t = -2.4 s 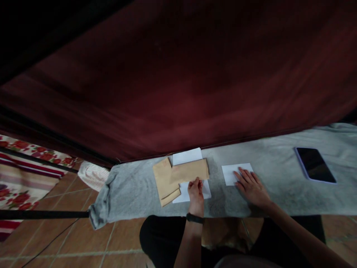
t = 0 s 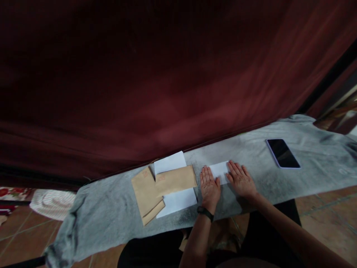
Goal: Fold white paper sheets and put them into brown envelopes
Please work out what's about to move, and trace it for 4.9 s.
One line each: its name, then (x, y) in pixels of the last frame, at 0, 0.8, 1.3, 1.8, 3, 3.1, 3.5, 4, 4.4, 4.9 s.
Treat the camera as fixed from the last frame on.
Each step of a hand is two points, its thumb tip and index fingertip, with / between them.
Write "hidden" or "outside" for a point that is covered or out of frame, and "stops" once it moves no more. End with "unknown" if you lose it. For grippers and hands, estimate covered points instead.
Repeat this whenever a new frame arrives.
left hand: (217, 179)/(209, 167) (220, 191)/(213, 177) (223, 184)/(219, 171) (225, 184)/(217, 170) (224, 188)/(214, 173) (221, 190)/(213, 173) (193, 190)/(184, 168) (193, 191)/(185, 167) (194, 191)/(186, 165) (197, 193)/(188, 165)
right hand: (229, 176)/(229, 163) (228, 187)/(226, 174) (227, 181)/(223, 169) (231, 179)/(229, 166) (229, 174)/(229, 162) (229, 174)/(228, 162) (223, 172)/(222, 161) (196, 174)/(195, 173) (197, 172)/(197, 174) (198, 176)/(199, 173)

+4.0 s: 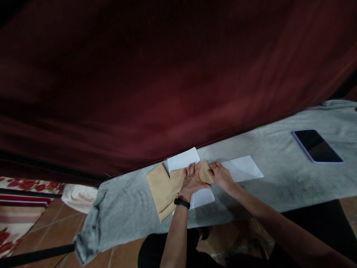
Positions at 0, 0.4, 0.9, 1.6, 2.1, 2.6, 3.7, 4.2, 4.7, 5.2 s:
brown envelope: (191, 176) (194, 174) (198, 175) (204, 177) (206, 178) (208, 179) (212, 182) (215, 184) (211, 181) (206, 180)
left hand: (210, 188)/(199, 163) (210, 187)/(201, 161) (214, 190)/(204, 161) (219, 190)/(212, 164) (223, 190)/(222, 165) (224, 190)/(226, 167) (220, 198)/(220, 170) (220, 199)/(221, 172) (215, 195)/(213, 169) (209, 193)/(203, 168)
right hand: (211, 170)/(210, 169) (213, 168)/(213, 169) (215, 172)/(216, 168) (223, 172)/(221, 174) (225, 179)/(223, 179) (223, 179)/(222, 179) unknown

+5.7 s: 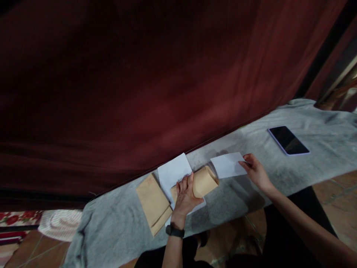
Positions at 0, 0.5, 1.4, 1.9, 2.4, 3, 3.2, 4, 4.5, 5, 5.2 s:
folded white paper: (229, 165) (227, 172) (224, 169) (225, 169) hidden hidden hidden hidden hidden hidden hidden
brown envelope: (196, 185) (196, 186) (207, 181) (208, 179) (212, 168) (213, 166) (215, 163) stops
left hand: (200, 200)/(192, 174) (200, 200)/(191, 174) (211, 195)/(206, 168) (211, 193)/(207, 167) (207, 183)/(208, 183) (220, 176)/(217, 173) (220, 172)/(217, 172) (216, 170)/(213, 164) (226, 185)/(223, 172) (225, 184)/(224, 176) (221, 184)/(224, 175)
right hand: (239, 162)/(241, 162) (236, 167)/(233, 169) (223, 174)/(222, 178) (226, 175)/(222, 174) (230, 169)/(231, 164) (235, 172)/(237, 161) (237, 170)/(237, 160) (236, 180)/(235, 174) (236, 178)/(231, 172) stops

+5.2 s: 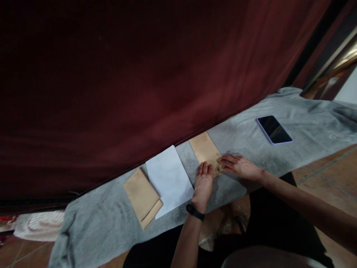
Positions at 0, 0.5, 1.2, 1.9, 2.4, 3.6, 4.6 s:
left hand: (211, 175)/(214, 166) (213, 166)/(214, 161) (219, 168)/(219, 157) (214, 177)/(218, 172) (212, 174)/(215, 170) (213, 146)/(208, 137) (217, 184)/(214, 170)
right hand: (225, 168)/(219, 164) (226, 169)/(219, 164) (226, 170)/(220, 165) (227, 171)/(222, 168) (225, 170)/(220, 167) (223, 182)/(216, 170) (226, 179)/(220, 166)

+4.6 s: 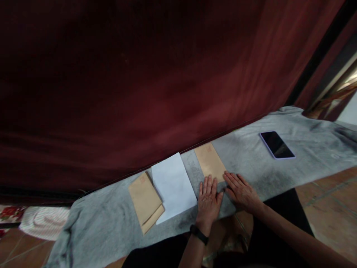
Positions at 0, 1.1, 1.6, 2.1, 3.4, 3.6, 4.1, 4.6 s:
brown envelope: (211, 163) (210, 163) (214, 156) (212, 167) stops
left hand: (220, 195)/(218, 180) (212, 181)/(212, 173) (216, 178)/(211, 172) (211, 186)/(207, 176) (220, 170)/(218, 159) (222, 184)/(221, 171) (221, 206)/(218, 188) (222, 206)/(218, 189)
right hand: (228, 190)/(223, 177) (223, 189)/(218, 176) (223, 176)/(216, 182) unknown

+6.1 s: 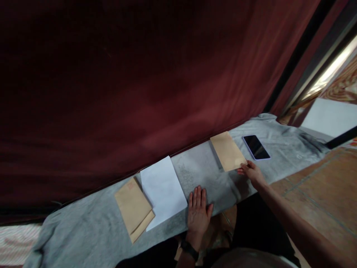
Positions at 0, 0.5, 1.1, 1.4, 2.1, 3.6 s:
flat white paper sheet: (163, 191) (163, 191) (165, 190) (164, 191) (204, 184) (203, 181)
left hand: (209, 205)/(205, 190) (209, 205)/(205, 191) (186, 207)/(181, 198) (182, 211)/(184, 200) (231, 205)/(223, 192) (193, 165)/(187, 159)
right hand: (238, 164)/(241, 164) (247, 165)/(250, 162) (220, 184)/(216, 177) (221, 186)/(216, 178) (222, 177)/(220, 171) (214, 182)/(212, 169)

